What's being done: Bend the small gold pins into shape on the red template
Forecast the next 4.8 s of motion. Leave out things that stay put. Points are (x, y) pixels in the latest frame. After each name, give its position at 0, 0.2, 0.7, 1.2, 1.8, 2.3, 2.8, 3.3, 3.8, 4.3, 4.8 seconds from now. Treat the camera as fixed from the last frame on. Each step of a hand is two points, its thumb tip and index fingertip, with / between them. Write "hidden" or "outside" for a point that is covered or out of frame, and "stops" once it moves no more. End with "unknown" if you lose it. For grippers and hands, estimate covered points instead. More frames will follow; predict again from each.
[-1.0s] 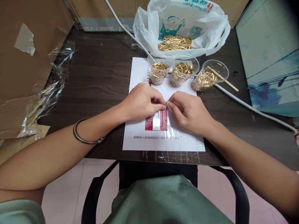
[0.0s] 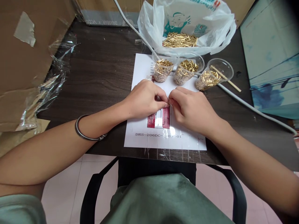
white tissue wad: hidden hidden (170, 102) hidden hidden (175, 98) stops
small gold pin: (169, 103) (169, 103) (169, 103) hidden hidden (172, 98) (172, 97) (172, 97) stops
left hand: (166, 103)/(167, 107) (166, 104)/(168, 106) (165, 104)/(168, 105) (165, 104)/(168, 105) (166, 104)/(169, 105) (168, 102)/(167, 101) (168, 100)/(168, 99) (170, 100)/(168, 99) (173, 92)/(169, 101) (172, 98)/(171, 102) (170, 98)/(165, 105)
right hand: (173, 104)/(173, 106) (175, 104)/(173, 107) (174, 104)/(173, 108) (174, 104)/(173, 107) (173, 103)/(173, 106) (177, 97)/(176, 101) (176, 95)/(174, 98) (177, 94)/(174, 98) stops

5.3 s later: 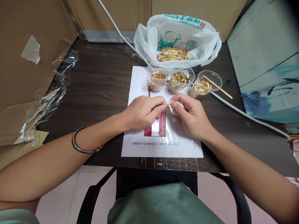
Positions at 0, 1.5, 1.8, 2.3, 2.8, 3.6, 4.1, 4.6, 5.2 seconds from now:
white tissue wad: (171, 108) (167, 109) (168, 107) hidden hidden hidden (232, 73) hidden hidden
small gold pin: (169, 105) (166, 107) (166, 105) (167, 101) (207, 65) hidden hidden hidden hidden
left hand: (165, 107)/(160, 115) (163, 107)/(161, 115) (163, 105)/(163, 111) (164, 106)/(169, 99) (167, 107)/(167, 103) (165, 111)/(169, 112) (164, 111)/(166, 112) (164, 111)/(165, 113) (165, 110)/(168, 112)
right hand: (171, 103)/(170, 109) (169, 104)/(168, 110) (169, 103)/(168, 108) (170, 100)/(171, 105) (218, 60)/(208, 64) (202, 83)/(204, 78) (199, 85)/(204, 82) (172, 104)/(171, 105) (171, 110)/(171, 109)

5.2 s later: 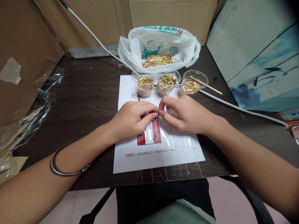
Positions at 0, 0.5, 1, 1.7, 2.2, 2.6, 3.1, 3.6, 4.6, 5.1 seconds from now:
white tissue wad: hidden hidden (180, 103) (179, 104) (179, 104) (178, 105) (177, 105) (174, 107) stops
small gold pin: (159, 111) (162, 111) (162, 103) (161, 106) (160, 107) (159, 108) hidden hidden (159, 112) (159, 112)
left hand: (156, 115)/(161, 116) (157, 114)/(160, 118) (157, 115)/(161, 118) (157, 115)/(160, 119) (158, 115)/(161, 118) (157, 115)/(161, 117) (158, 116)/(159, 118) (159, 117)/(161, 118) (157, 115)/(159, 119) (158, 115)/(157, 122)
right hand: (163, 114)/(163, 113) (165, 112)/(166, 115) (166, 103)/(162, 106) (164, 103)/(165, 107) (166, 105)/(162, 106) (164, 106)/(161, 108) (158, 109)/(159, 111) (157, 110)/(160, 113) (161, 109)/(160, 112) (160, 110)/(160, 112)

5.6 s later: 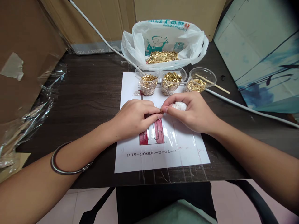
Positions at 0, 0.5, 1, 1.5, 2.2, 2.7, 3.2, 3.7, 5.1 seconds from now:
white tissue wad: (179, 106) (179, 107) (179, 107) (178, 107) (180, 107) (179, 107) (171, 108) (170, 105) (164, 109)
left hand: (161, 116)/(161, 119) (160, 116)/(160, 120) (160, 116)/(163, 117) (160, 116)/(162, 116) (160, 115)/(161, 114) (160, 113)/(164, 115) stops
right hand: (164, 109)/(163, 112) (163, 110)/(162, 112) (163, 110)/(162, 112) (163, 111)/(162, 113) (166, 110)/(164, 112) (168, 113)/(162, 107) (170, 108)/(159, 104) (170, 109)/(164, 111) (166, 107)/(166, 113)

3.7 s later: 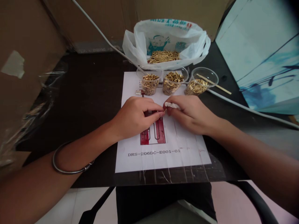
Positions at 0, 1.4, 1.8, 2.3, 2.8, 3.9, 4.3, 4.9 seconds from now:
white tissue wad: (171, 105) (165, 109) (165, 108) (165, 109) hidden (166, 110) hidden hidden
right hand: (171, 109)/(166, 111) (167, 107)/(168, 113) (168, 107)/(166, 111) (167, 110)/(169, 115) (167, 109)/(171, 114) (168, 107)/(172, 116) (166, 110)/(168, 115) (166, 111)/(169, 115)

